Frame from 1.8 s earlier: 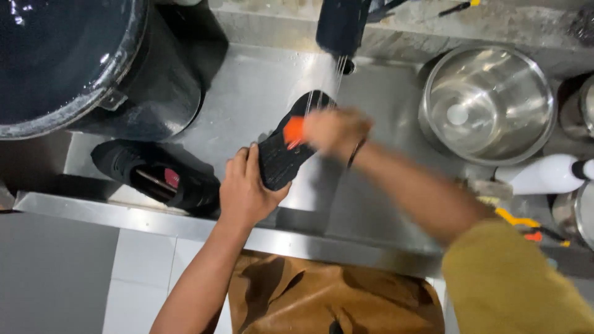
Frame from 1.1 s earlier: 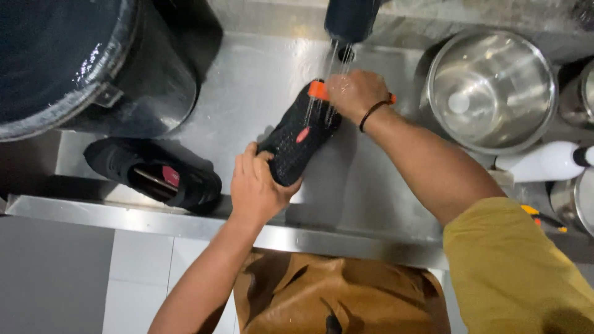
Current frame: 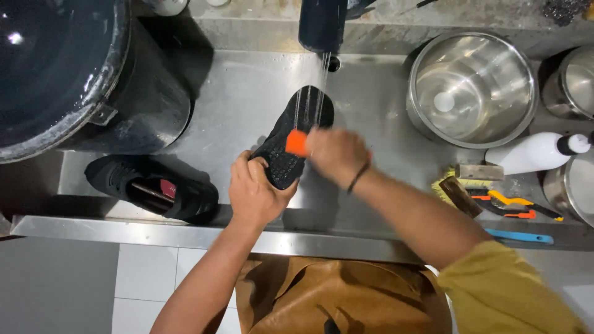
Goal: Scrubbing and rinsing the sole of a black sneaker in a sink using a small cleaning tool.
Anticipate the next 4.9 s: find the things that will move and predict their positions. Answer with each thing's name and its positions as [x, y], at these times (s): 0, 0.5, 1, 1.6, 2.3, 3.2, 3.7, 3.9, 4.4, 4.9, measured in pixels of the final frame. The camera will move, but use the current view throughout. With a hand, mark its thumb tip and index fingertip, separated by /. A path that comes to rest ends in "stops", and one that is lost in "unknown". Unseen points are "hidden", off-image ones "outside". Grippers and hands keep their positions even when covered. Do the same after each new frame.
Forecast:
black sneaker with red sole logo: [291, 137] [296, 137] [295, 136] [293, 136] [291, 138] [296, 141] [306, 149] [296, 138] [292, 134] [295, 131]
orange and black scrub brush: [327, 148] [355, 118] [320, 154] [312, 137] [335, 102] [328, 149] [339, 121] [327, 128] [320, 138] [304, 133]
left hand: [297, 176]/[264, 167] [297, 175]/[264, 168] [295, 173]/[263, 169] [297, 175]/[263, 169] [295, 178]/[264, 171] [284, 185]/[270, 138] [290, 198]/[290, 149] [281, 185]/[273, 134] [280, 177]/[270, 131] [283, 175]/[270, 130]
right hand: [317, 130]/[328, 142] [333, 107]/[338, 129] [320, 131]/[328, 141] [302, 114]/[317, 128] [308, 101]/[324, 114] [325, 140]/[317, 116] [331, 130]/[325, 118] [325, 129]/[318, 108] [314, 139]/[305, 117] [308, 139]/[302, 114]

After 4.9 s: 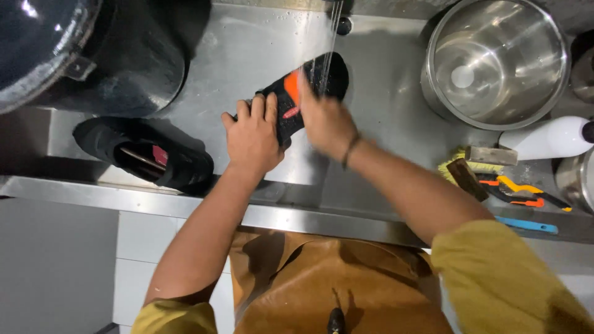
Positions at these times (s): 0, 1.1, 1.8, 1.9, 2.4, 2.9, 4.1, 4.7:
orange and black scrub brush: [306, 102] [308, 119] [369, 135] stops
small black and yellow screwdriver: hidden hidden hidden hidden hidden [324, 93] [326, 89] [385, 107]
right hand: [310, 109]/[305, 80] [315, 107]/[312, 81] [367, 110]/[373, 100] [383, 84]/[391, 82] [413, 32]/[403, 26] [326, 98]/[330, 107] [318, 91]/[331, 106] [375, 114]/[376, 107]

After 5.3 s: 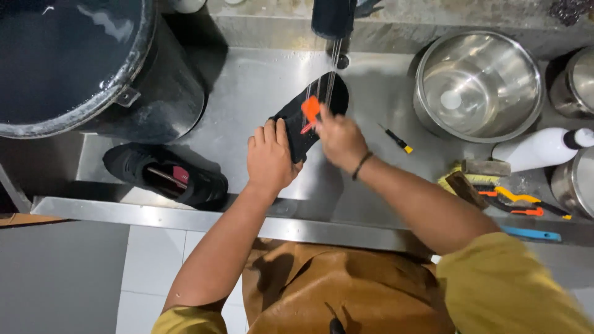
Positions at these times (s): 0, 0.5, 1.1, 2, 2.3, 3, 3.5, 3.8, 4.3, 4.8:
orange and black scrub brush: [325, 122] [330, 119] [332, 126] [341, 122] [346, 114] [361, 142] stops
small black and yellow screwdriver: [396, 139] [396, 139] [396, 139] [396, 139] [396, 139] [392, 128] [333, 123] [327, 119] stops
right hand: [322, 125]/[325, 108] [318, 129]/[317, 109] [317, 129]/[317, 118] [327, 129]/[325, 124] [338, 118]/[333, 104] [393, 138]/[393, 141] [340, 130]/[333, 128] [329, 126]/[329, 135] [329, 125]/[330, 136] [323, 130]/[328, 140]

